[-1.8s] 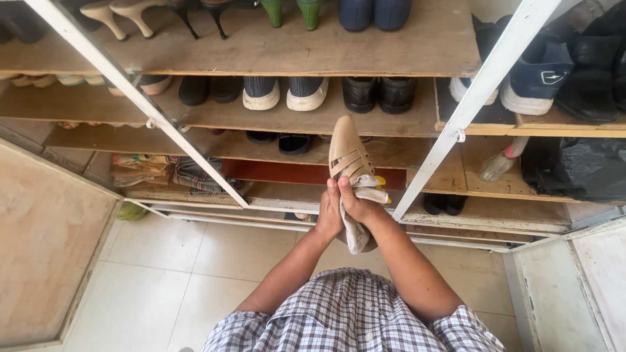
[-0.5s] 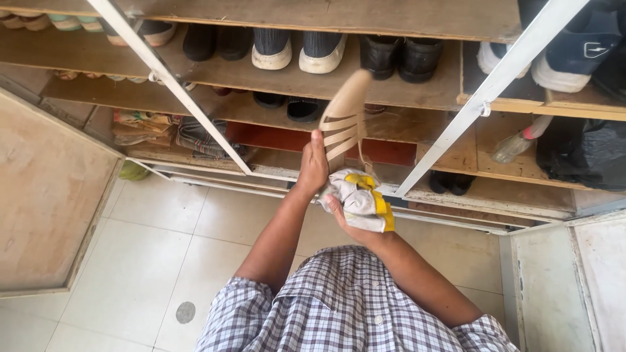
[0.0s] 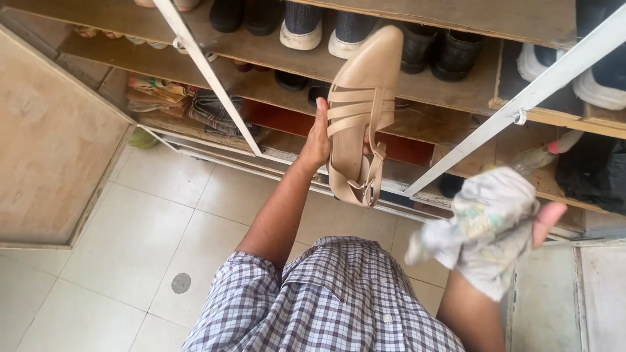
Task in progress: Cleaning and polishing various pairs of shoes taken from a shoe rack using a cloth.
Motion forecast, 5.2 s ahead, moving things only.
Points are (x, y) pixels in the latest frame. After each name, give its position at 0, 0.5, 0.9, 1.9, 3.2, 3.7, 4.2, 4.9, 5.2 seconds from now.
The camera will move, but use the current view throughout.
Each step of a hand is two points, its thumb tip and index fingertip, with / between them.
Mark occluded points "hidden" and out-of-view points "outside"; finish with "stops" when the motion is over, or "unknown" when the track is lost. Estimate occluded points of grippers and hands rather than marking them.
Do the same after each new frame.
beige strappy heeled shoe: (360, 115) (390, 131) (388, 147) (346, 148) (464, 235) (479, 255) (492, 273) (466, 145) (482, 147)
beige strappy heeled shoe: hidden hidden hidden hidden (485, 127) (439, 133) (492, 149) (367, 199) (393, 181)
white and yellow cloth: (481, 227) (399, 211) (383, 213) (405, 219) (475, 299) (487, 319) (497, 336) (479, 162) (447, 197)
left hand: (318, 99)/(365, 111) (343, 115)/(377, 117) (360, 134)/(384, 142) (304, 149)/(337, 136) (473, 195)/(474, 181) (472, 127)/(469, 115) (474, 180)/(481, 161) (331, 208)/(347, 201) (358, 181)/(377, 173)
right hand: (560, 212)/(504, 205) (378, 223)/(374, 191) (362, 231)/(367, 214) (371, 227)/(377, 201) (463, 283)/(467, 278) unknown

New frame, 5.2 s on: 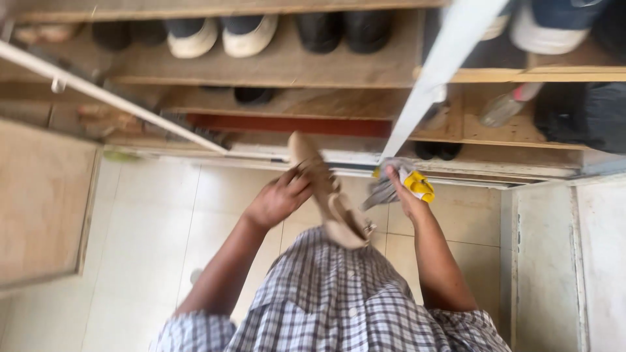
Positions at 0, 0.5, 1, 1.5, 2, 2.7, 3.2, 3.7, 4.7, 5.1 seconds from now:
beige strappy heeled shoe: (327, 192) (346, 182) (332, 156) (308, 172) (317, 184) (323, 192) (329, 192) (334, 190) (326, 186) (330, 191)
white and yellow cloth: (399, 184) (395, 191) (341, 218) (342, 211) (333, 210) (349, 214) (339, 202) (342, 201) (333, 205) (333, 199)
left hand: (296, 196)/(313, 184) (324, 164)/(331, 152) (283, 131)/(308, 117) (273, 121)/(320, 133) (284, 129)/(322, 133) (303, 139)/(336, 145) (315, 147)/(340, 143) (327, 155)/(341, 143) (301, 135)/(332, 140) (308, 143)/(329, 146)
right hand: (389, 167)/(389, 165) (372, 181)/(356, 178) (346, 165)/(344, 156) (316, 204)/(313, 182) (301, 214)/(312, 184) (358, 198)/(346, 188) (352, 187)/(355, 183) (345, 173)/(352, 169) (348, 201)/(346, 191) (340, 188)/(344, 193)

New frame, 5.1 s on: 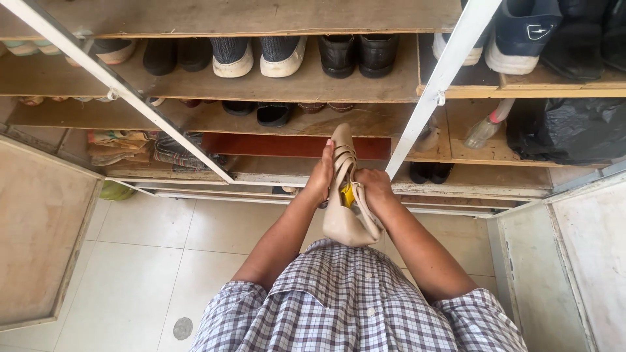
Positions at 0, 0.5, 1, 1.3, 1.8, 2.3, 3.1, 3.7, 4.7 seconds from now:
beige strappy heeled shoe: (344, 188) (332, 180) (336, 180) (332, 174) (310, 149) (331, 158) (319, 151) (306, 155) (452, 148)
white and yellow cloth: (348, 195) (339, 192) (339, 188) (336, 189) (365, 162) (346, 172) (334, 191) (376, 187) (471, 188)
left hand: (328, 142)/(344, 149) (317, 138)/(343, 145) (321, 136)/(340, 142) (311, 131)/(334, 133) (288, 116)/(318, 118) (304, 112)/(329, 118) (285, 106)/(318, 106) (277, 121)/(302, 118) (353, 225)/(350, 216)
right hand: (355, 184)/(359, 189) (348, 182)/(352, 187) (344, 175)/(350, 182) (341, 179)/(345, 182) (371, 173)/(367, 154) (345, 180)/(346, 173) (349, 211)/(338, 201) (392, 198)/(383, 184) (461, 182)/(461, 177)

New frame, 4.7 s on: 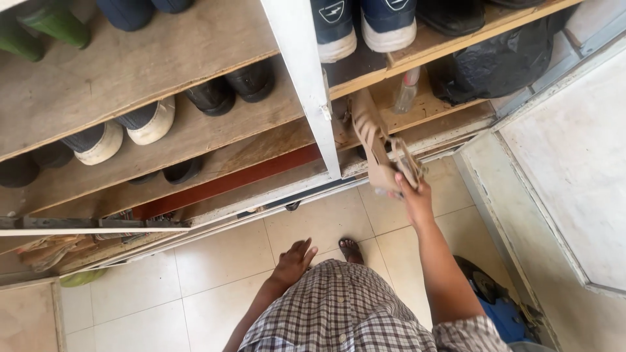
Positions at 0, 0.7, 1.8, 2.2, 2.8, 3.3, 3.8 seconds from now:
beige strappy heeled shoe: (379, 142) (359, 118) (363, 109) stops
white and yellow cloth: (411, 176) (397, 115) (392, 125) (388, 121) (314, 236) (306, 256) (293, 277)
pair of black slip-on shoes: (380, 150) (380, 150) (380, 150) (380, 150) (380, 150) (375, 155) (371, 171)
left hand: (314, 250)/(310, 238) (301, 276)/(289, 266) (302, 252)/(299, 242) (304, 252)/(300, 243) (319, 239)/(309, 213) (305, 260)/(302, 251) (289, 283)/(287, 275)
right hand: (398, 175)/(399, 166) (369, 112)/(380, 105) (356, 102)/(374, 99) (352, 102)/(367, 102) (315, 240)/(314, 229) (359, 171)/(362, 154) (361, 207)/(364, 206)

